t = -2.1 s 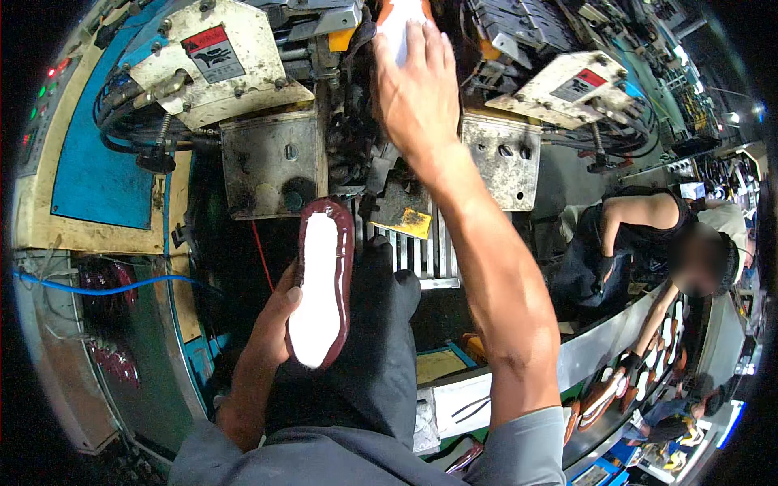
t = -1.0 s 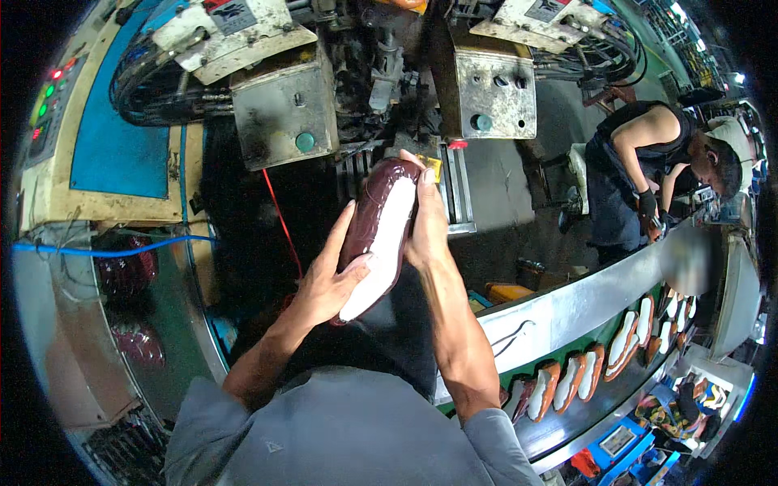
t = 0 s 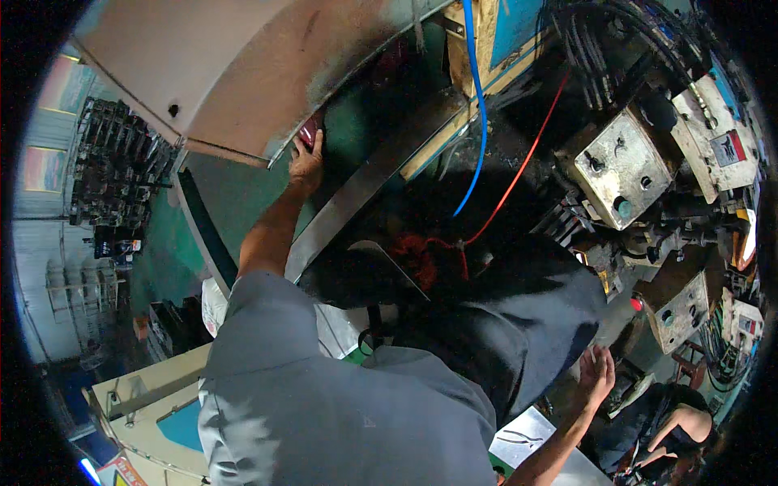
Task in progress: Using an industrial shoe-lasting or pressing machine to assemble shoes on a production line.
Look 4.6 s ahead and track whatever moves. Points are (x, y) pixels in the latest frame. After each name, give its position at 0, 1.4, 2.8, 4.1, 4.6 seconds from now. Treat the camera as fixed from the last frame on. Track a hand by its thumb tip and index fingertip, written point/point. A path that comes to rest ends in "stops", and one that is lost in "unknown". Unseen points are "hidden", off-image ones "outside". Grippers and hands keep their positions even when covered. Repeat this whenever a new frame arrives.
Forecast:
maroon shoe with white insole: (309, 131) (297, 117) stops
tan shoe with white insole: (744, 239) (744, 239) (744, 239) (729, 272) (709, 307)
maroon shoe with white insole: hidden (537, 434) (589, 377) (713, 322) (721, 263)
left hand: (311, 163)/(318, 127) (568, 436)/(585, 424) (602, 388)/(633, 353) (717, 252)/(718, 230) (646, 242)/(649, 256)
right hand: (605, 359)/(606, 348) (525, 431)/(527, 424) (556, 387)/(592, 371) (673, 347)/(699, 332) (685, 275)/(711, 262)

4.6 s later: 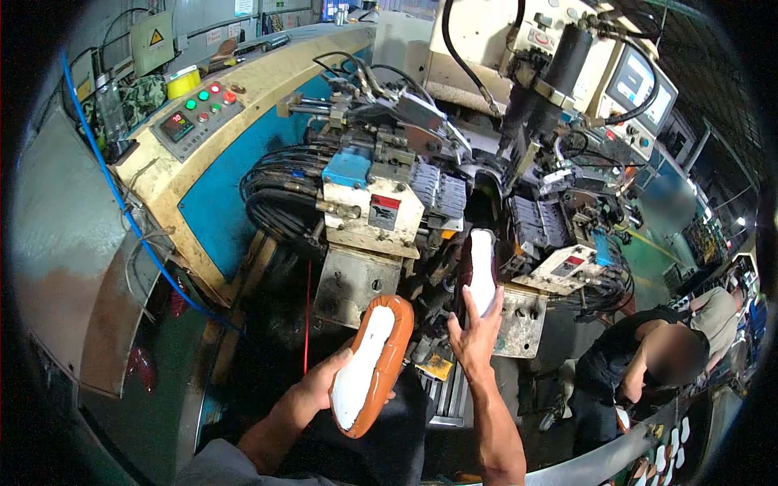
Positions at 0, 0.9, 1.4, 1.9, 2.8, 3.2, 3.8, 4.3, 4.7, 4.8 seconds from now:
tan shoe with white insole: (371, 364) (400, 372) (430, 344) (388, 400) (171, 354) (175, 360) stops
maroon shoe with white insole: (480, 277) (470, 219) (479, 211) (458, 272) stops
maroon shoe with white insole: outside outside outside outside outside outside outside (423, 484) (411, 470) (420, 465)
left hand: (347, 348)/(384, 345) (367, 371)/(381, 367) (396, 362)/(396, 342) (362, 398)/(378, 380) (197, 372)/(188, 359) (241, 361)/(246, 351) outside (440, 439)/(444, 430) (403, 432)/(423, 418) (403, 431)/(424, 413)
right hand: (452, 319)/(467, 288) (442, 257)/(465, 227) (457, 244)/(474, 217) (418, 361)/(402, 355) (465, 433)/(464, 426) outside outside outside/(424, 470) (390, 476)/(419, 456) (395, 473)/(434, 450)

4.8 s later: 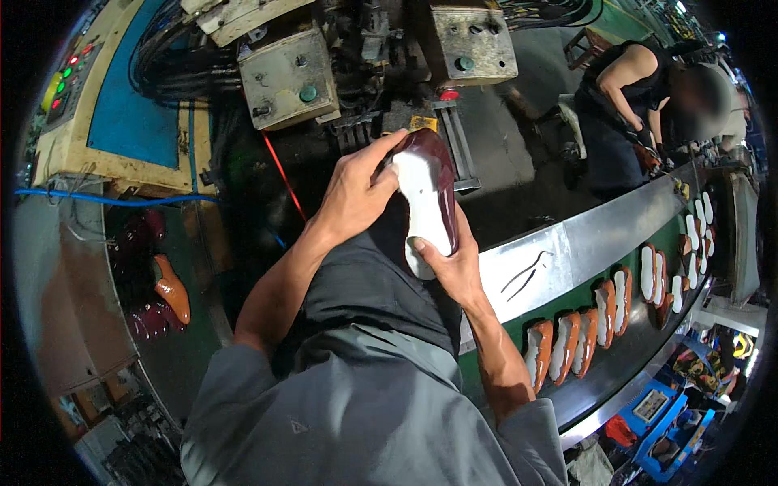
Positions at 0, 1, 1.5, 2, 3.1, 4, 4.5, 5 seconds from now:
maroon shoe with white insole: (386, 19) (386, 19) (386, 19) (386, 19) (325, 116) (315, 213) (327, 212) (344, 194)
maroon shoe with white insole: (425, 204) (426, 234) (421, 195) (422, 198) outside (399, 23) (399, 23) outside
left hand: (387, 173)/(398, 137) (433, 264)/(444, 189) (413, 159)/(401, 146) (397, 152)/(400, 150) (260, 73)/(302, 68) (290, 187)/(302, 186) (307, 185)/(316, 183) (318, 161)/(327, 148)
right hand: (414, 244)/(447, 197) (409, 250)/(449, 194) (416, 252)/(437, 198) (424, 261)/(413, 223) (384, 26)/outside (375, 127)/(395, 119) (390, 93)/(390, 79) (372, 47)/outside

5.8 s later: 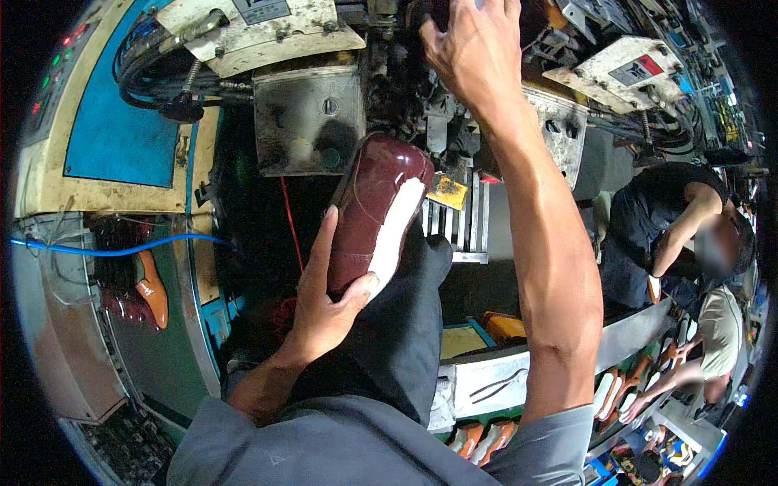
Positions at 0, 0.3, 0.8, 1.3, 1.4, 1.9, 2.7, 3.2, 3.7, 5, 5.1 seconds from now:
maroon shoe with white insole: (379, 219) (370, 236) (415, 375) (415, 382) (409, 379) (406, 377) (349, 399) (164, 356) (156, 357) (166, 384) (166, 384)
maroon shoe with white insole: (468, 12) (478, 10) hidden hidden hidden hidden (452, 82) stops
tan shoe with white insole: (464, 440) (464, 440) (464, 440) (464, 440) (464, 440) (464, 440) (464, 440) (464, 440) (464, 440) (468, 412) (430, 421)
metal lasting pliers: (500, 385) (500, 385) (500, 385) (507, 379) (503, 380) (463, 335) (481, 356) (521, 336) (497, 373) (477, 404) (474, 408)
left hand: (366, 284)/(333, 212) (362, 281)/(325, 215) (385, 368)/(386, 319) (393, 369)/(391, 327) (389, 369)/(385, 326) (390, 377)/(385, 334) (361, 374)/(362, 327) (196, 359)/(171, 349) (177, 343)/(171, 333) (441, 411)/(467, 411) (403, 442)/(439, 427)
right hand: (437, 37)/outside (421, 55)/outside (445, 309)/(450, 284) (498, 377)/(498, 378) (498, 376)/(495, 371) (466, 346)/(477, 341) (469, 345)/(475, 331) (503, 316)/(502, 320) (482, 376)/(493, 377) (426, 385)/(481, 359) (413, 370)/(470, 345)

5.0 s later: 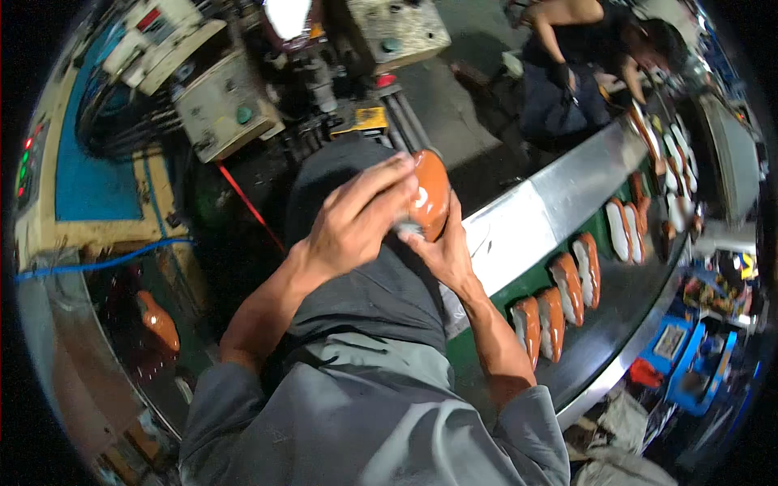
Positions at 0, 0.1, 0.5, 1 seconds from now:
tan shoe with white insole: (425, 197) (392, 219) (365, 225) (373, 201)
left hand: (396, 210)/(409, 178) (374, 263)/(376, 192) (358, 249)/(339, 182) (344, 159)/(340, 153)
right hand: (401, 237)/(442, 188) (377, 224)/(415, 173) (357, 234)/(380, 177) (393, 259)/(361, 230)

